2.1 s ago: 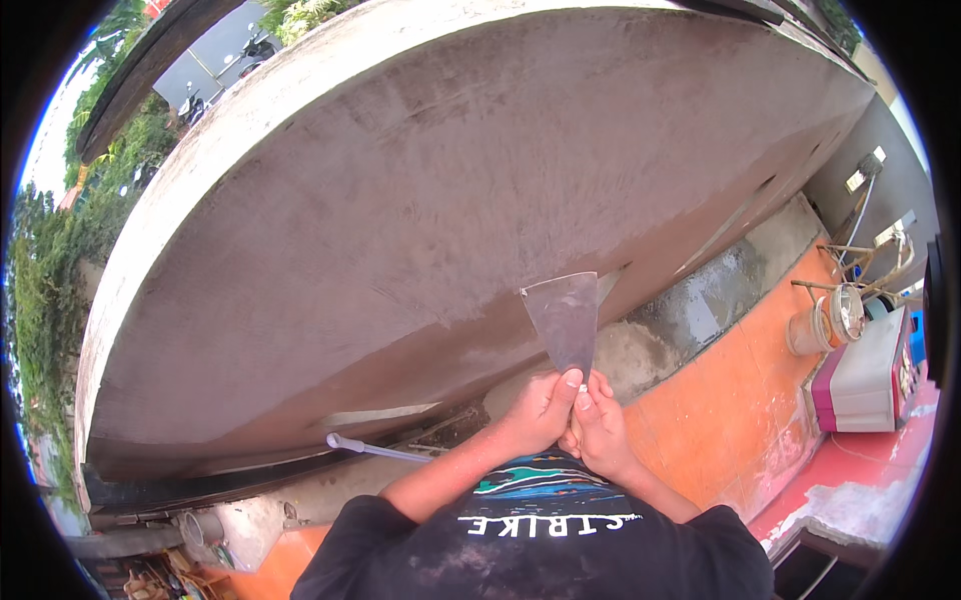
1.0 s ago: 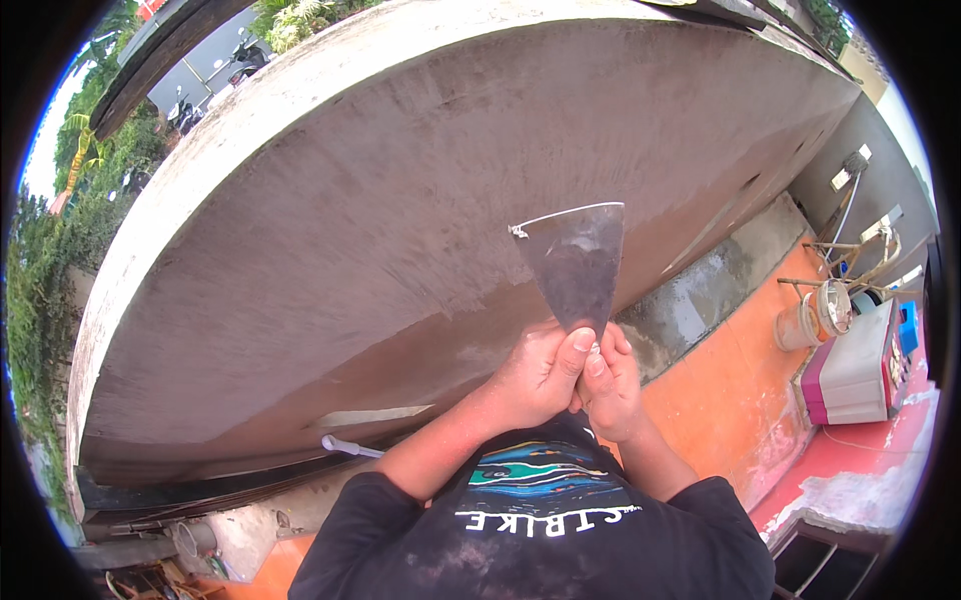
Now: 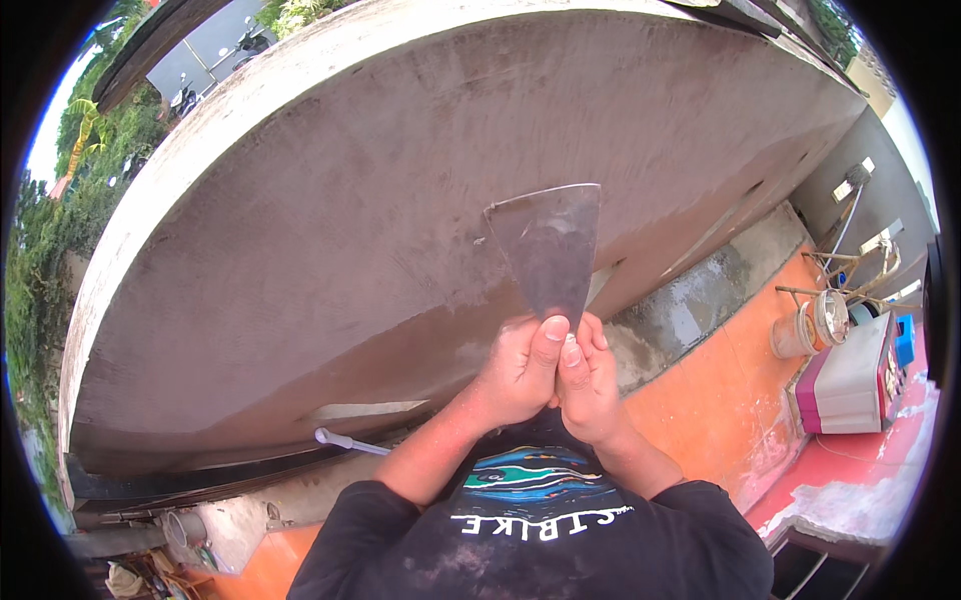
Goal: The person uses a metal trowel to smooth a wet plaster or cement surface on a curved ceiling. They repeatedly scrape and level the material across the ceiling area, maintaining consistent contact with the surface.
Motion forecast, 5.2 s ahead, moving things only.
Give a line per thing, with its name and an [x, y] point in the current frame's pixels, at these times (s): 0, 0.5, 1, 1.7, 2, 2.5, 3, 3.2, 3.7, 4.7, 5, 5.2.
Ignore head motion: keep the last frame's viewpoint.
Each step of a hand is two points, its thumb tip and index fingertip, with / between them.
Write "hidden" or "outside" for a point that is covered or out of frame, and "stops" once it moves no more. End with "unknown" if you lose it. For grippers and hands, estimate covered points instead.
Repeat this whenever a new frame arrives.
metal putty knife: [553, 267] [555, 323] [569, 319] [564, 325] [536, 264] [537, 268] [549, 289] [565, 297] [575, 274] [567, 266] [554, 304] [562, 288]
left hand: [555, 321]/[575, 353] [564, 352]/[582, 385] [581, 349]/[596, 388] [580, 353]/[596, 390] [550, 318]/[570, 348] [546, 324]/[567, 356] [552, 331]/[575, 362] [576, 336]/[589, 372] [579, 321]/[594, 359] [569, 321]/[584, 355] [559, 340]/[581, 379] [562, 336]/[577, 375]
right hand: [572, 346]/[554, 364] [569, 374]/[554, 392] [585, 371]/[572, 392] [579, 372]/[567, 396] [567, 346]/[551, 360] [560, 348]/[553, 358] [563, 359]/[553, 366] [578, 370]/[559, 378] [591, 355]/[561, 343] [582, 350]/[551, 344] [563, 374]/[547, 385] [574, 364]/[554, 373]

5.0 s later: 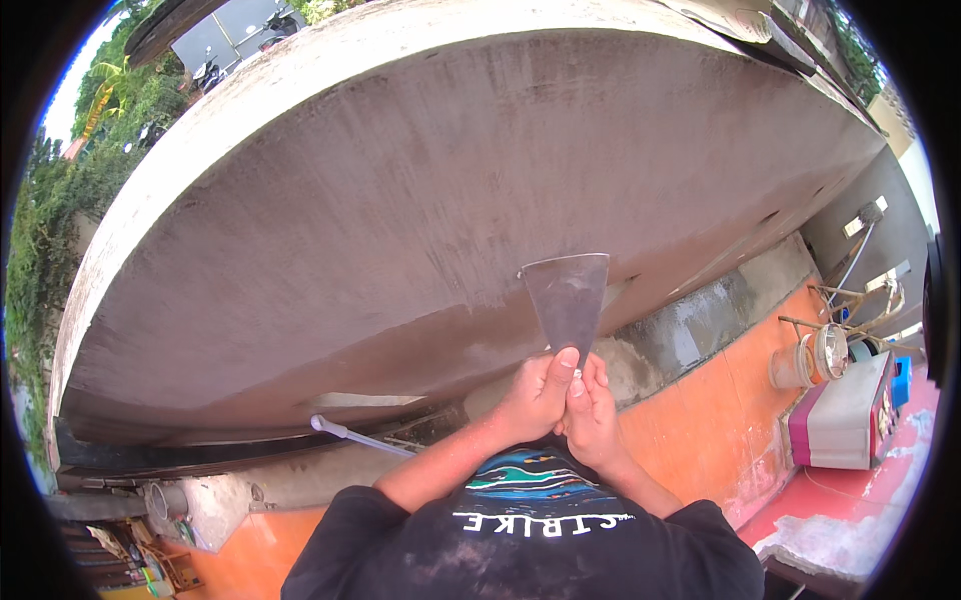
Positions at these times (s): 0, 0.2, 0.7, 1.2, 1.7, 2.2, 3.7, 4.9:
metal putty knife: [569, 313] [579, 298] [569, 319] [560, 327] [558, 328] [583, 291] [567, 309] [586, 288]
right hand: [572, 383]/[554, 392] [583, 375]/[562, 382] [575, 383]/[560, 396] [571, 382]/[550, 394] [574, 388]/[554, 399] [593, 364]/[564, 377] [573, 382]/[551, 393] [587, 363]/[575, 375]

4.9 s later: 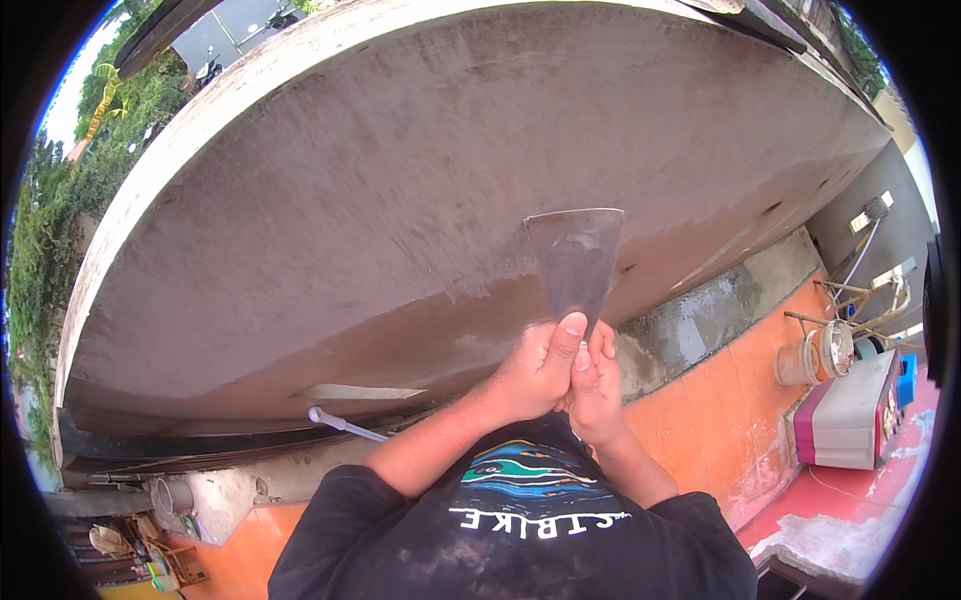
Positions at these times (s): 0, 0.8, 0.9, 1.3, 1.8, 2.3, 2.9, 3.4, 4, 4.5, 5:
metal putty knife: [575, 277] [523, 353] [528, 352] [530, 313] [522, 311] [508, 322] [503, 324] [500, 321] [499, 316] [508, 311] [498, 310]
left hand: [567, 322]/[583, 367] [534, 383]/[554, 400] [538, 387]/[559, 401] [540, 372]/[557, 385] [531, 359]/[549, 371] [526, 374]/[542, 381] [516, 373]/[535, 384] [511, 368]/[533, 380] [509, 374]/[538, 391] [518, 370]/[537, 379] [511, 370]/[533, 375]
right hand: [577, 355]/[565, 367] [557, 381]/[538, 389] [562, 384]/[538, 392] [531, 322]/[508, 355] [508, 308]/[496, 340] [492, 320]/[487, 356] [482, 324]/[479, 358] [479, 321]/[476, 355] [481, 322]/[481, 352] [487, 310]/[485, 347] [477, 315]/[478, 349]

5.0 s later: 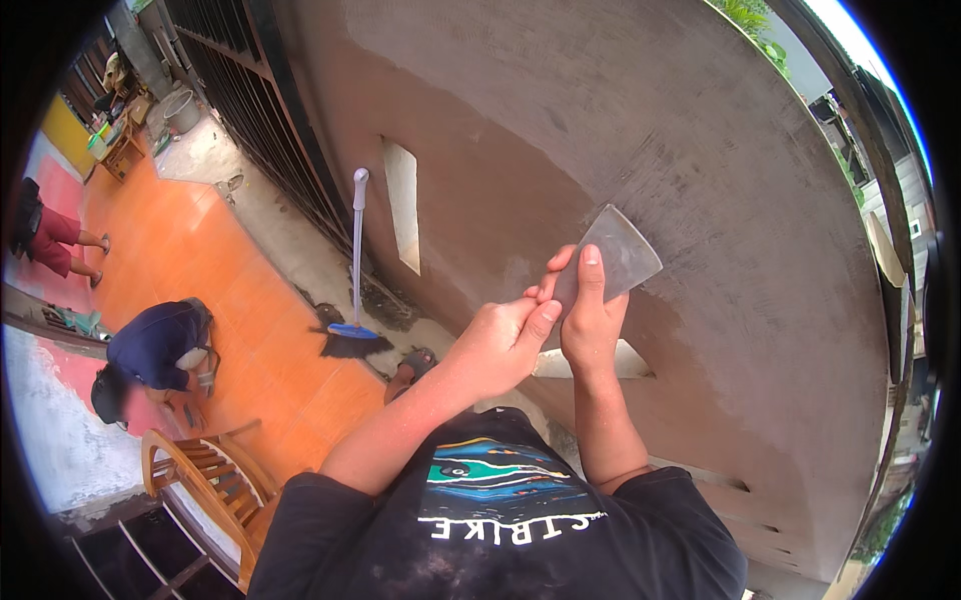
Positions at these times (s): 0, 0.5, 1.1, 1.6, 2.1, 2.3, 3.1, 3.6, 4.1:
metal putty knife: [601, 264] [580, 284] [622, 250] [631, 248] [586, 269] [583, 270] [580, 283] [580, 280] [587, 271]
left hand: [554, 303]/[544, 332] [549, 313]/[538, 350] [567, 299]/[557, 331] [567, 300]/[554, 339] [544, 304]/[532, 344] stops
right hand: [596, 245]/[558, 265] [586, 253]/[548, 274] [612, 241]/[573, 263] [619, 241]/[578, 260] [581, 251]/[547, 272] stops

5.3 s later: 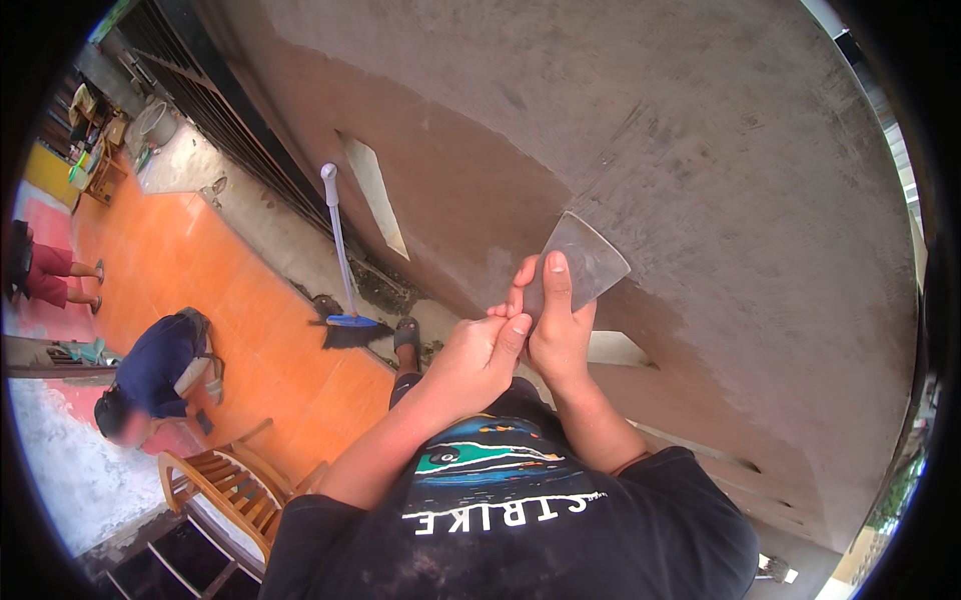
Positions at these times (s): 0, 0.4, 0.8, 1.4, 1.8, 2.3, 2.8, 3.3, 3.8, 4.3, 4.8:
metal putty knife: [571, 268] [564, 271] [620, 225] [621, 212] [584, 242] [578, 244] [557, 270] [563, 263] [556, 262] [591, 243] [588, 240]
left hand: [530, 314]/[519, 351] [527, 320]/[519, 357] [542, 293]/[529, 333] [538, 286]/[528, 321] [535, 288]/[524, 323] [530, 290]/[518, 328] [511, 318]/[508, 340] [519, 305]/[517, 317] [516, 293]/[513, 329] [523, 292]/[519, 318] [515, 284]/[510, 325]
right hand: [563, 241]/[524, 271] [557, 243]/[518, 276] [598, 214]/[547, 247] [601, 209]/[546, 240] [577, 218]/[534, 246] [568, 220]/[527, 249] [542, 268]/[495, 285] [551, 251]/[507, 271] [540, 239]/[503, 263] [564, 235]/[523, 262] [562, 237]/[520, 265]

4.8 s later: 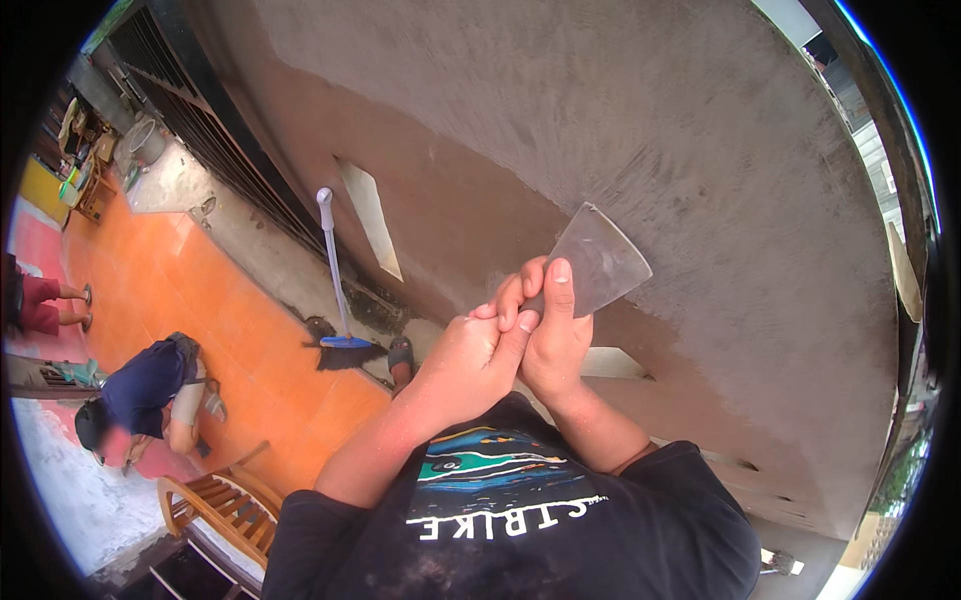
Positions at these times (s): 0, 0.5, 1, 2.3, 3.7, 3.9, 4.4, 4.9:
metal putty knife: [589, 267] [577, 283] [584, 259] [565, 290] [545, 287] [534, 313] [550, 342] [540, 307]
left hand: [521, 312]/[516, 349] [529, 318]/[521, 350] [517, 319]/[514, 353] [524, 323]/[522, 351] [513, 329]/[520, 359] [511, 368]/[520, 377] [540, 337]/[545, 356] [532, 309]/[545, 340]
right hand: [565, 267]/[526, 293] [569, 268]/[533, 295] [556, 272]/[520, 298] [550, 268]/[519, 300] [529, 281]/[505, 310] [517, 343]/[494, 357] [515, 385]/[499, 376] [480, 367]/[478, 355]

